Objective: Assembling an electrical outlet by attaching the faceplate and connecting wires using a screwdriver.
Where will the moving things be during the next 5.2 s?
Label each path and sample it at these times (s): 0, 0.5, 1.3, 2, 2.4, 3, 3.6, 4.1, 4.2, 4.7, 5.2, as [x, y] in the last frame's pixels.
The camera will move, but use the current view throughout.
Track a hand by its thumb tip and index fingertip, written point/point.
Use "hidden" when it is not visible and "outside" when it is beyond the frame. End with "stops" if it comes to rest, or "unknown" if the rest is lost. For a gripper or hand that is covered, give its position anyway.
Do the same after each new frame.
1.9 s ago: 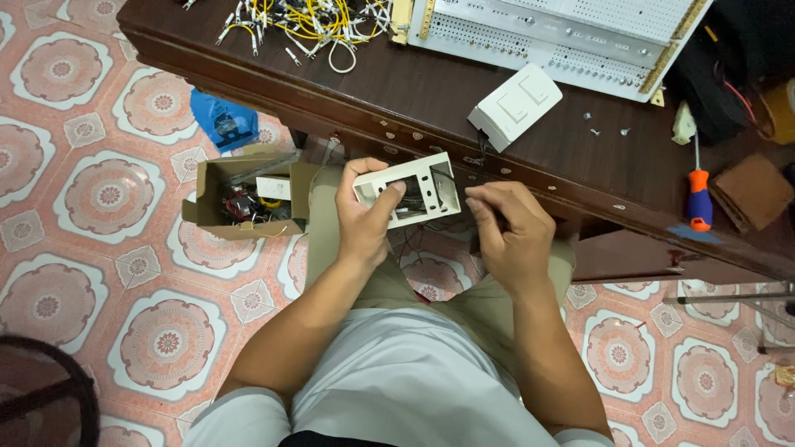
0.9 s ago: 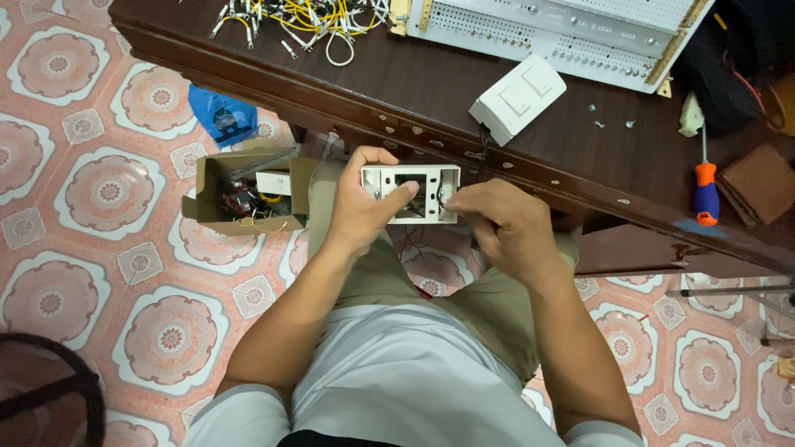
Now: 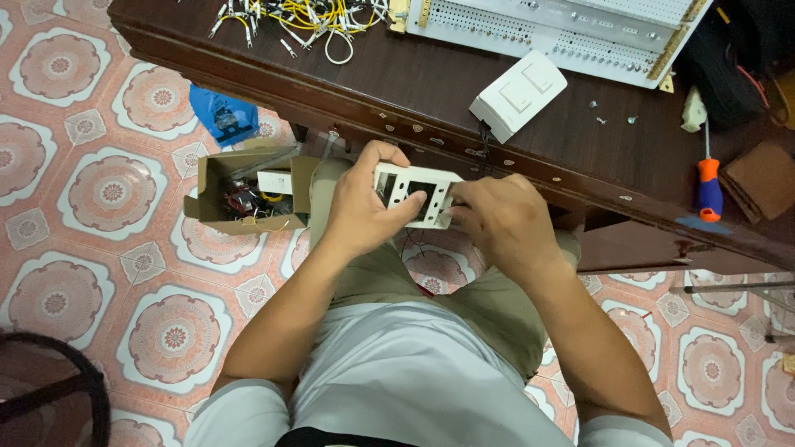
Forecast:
open white outlet box with black wires: [416, 196] [408, 193] [406, 199] [424, 145] [429, 144] [428, 144] [410, 135] [419, 151] [421, 157] [407, 160] [418, 172]
left hand: [419, 195]/[400, 166] [407, 185]/[394, 158] [408, 192]/[399, 153] [444, 188]/[398, 83] [434, 187]/[418, 103] [436, 185]/[420, 111] [422, 174]/[393, 110] [438, 191]/[418, 145] [437, 194]/[421, 153] [417, 198]/[398, 167] [436, 195]/[381, 140]
right hand: [452, 204]/[455, 199] [459, 199]/[462, 201] [448, 199]/[450, 201] [447, 182]/[454, 167] [445, 180]/[459, 172] [451, 179]/[453, 176] [455, 189]/[455, 188] [453, 189]/[457, 188] [453, 188]/[457, 185] [467, 197]/[468, 180] [466, 185]/[476, 186]

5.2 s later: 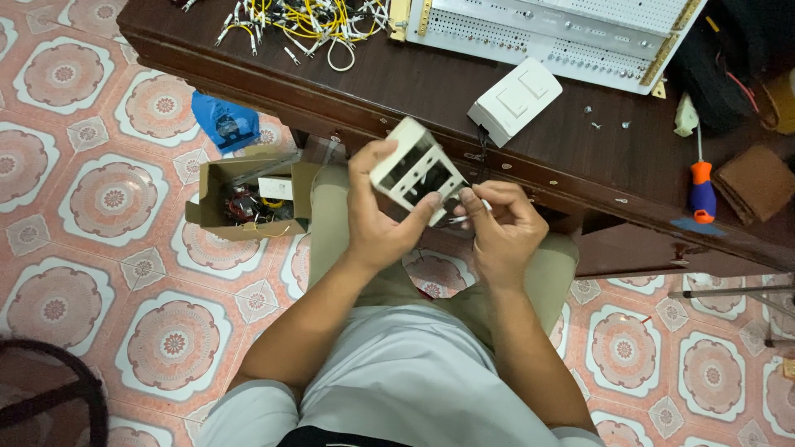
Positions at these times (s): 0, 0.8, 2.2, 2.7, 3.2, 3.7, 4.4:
open white outlet box with black wires: [417, 174] [426, 172] [417, 174] [413, 173] [416, 175] [432, 181] [420, 189]
left hand: [435, 196]/[382, 143] [416, 178]/[381, 145] [410, 187]/[370, 166] [405, 192]/[364, 175] [404, 197]/[365, 175] [430, 189]/[416, 143] [404, 171]/[417, 169]
right hand: [465, 188]/[475, 188] [505, 172]/[514, 156] [463, 168]/[468, 162] [465, 171]/[457, 160] [468, 175]/[466, 148] [467, 172]/[464, 148] [446, 181]/[444, 157]

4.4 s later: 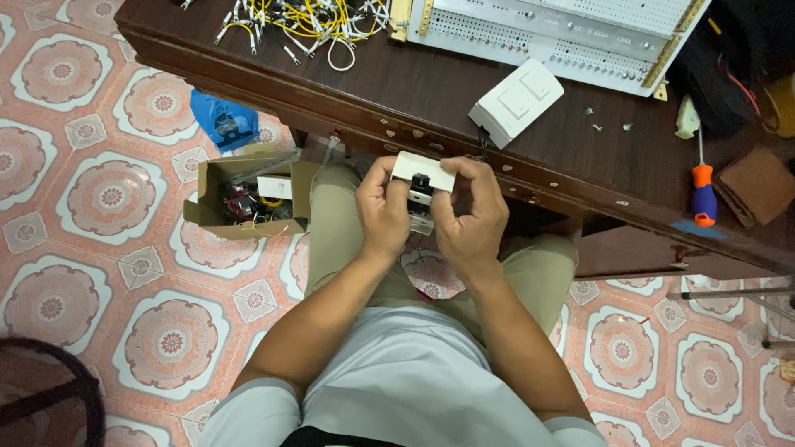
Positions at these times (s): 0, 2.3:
left hand: [406, 172]/[418, 170] [267, 199]/[258, 198]
right hand: [448, 182]/[446, 158] [673, 176]/[667, 177]

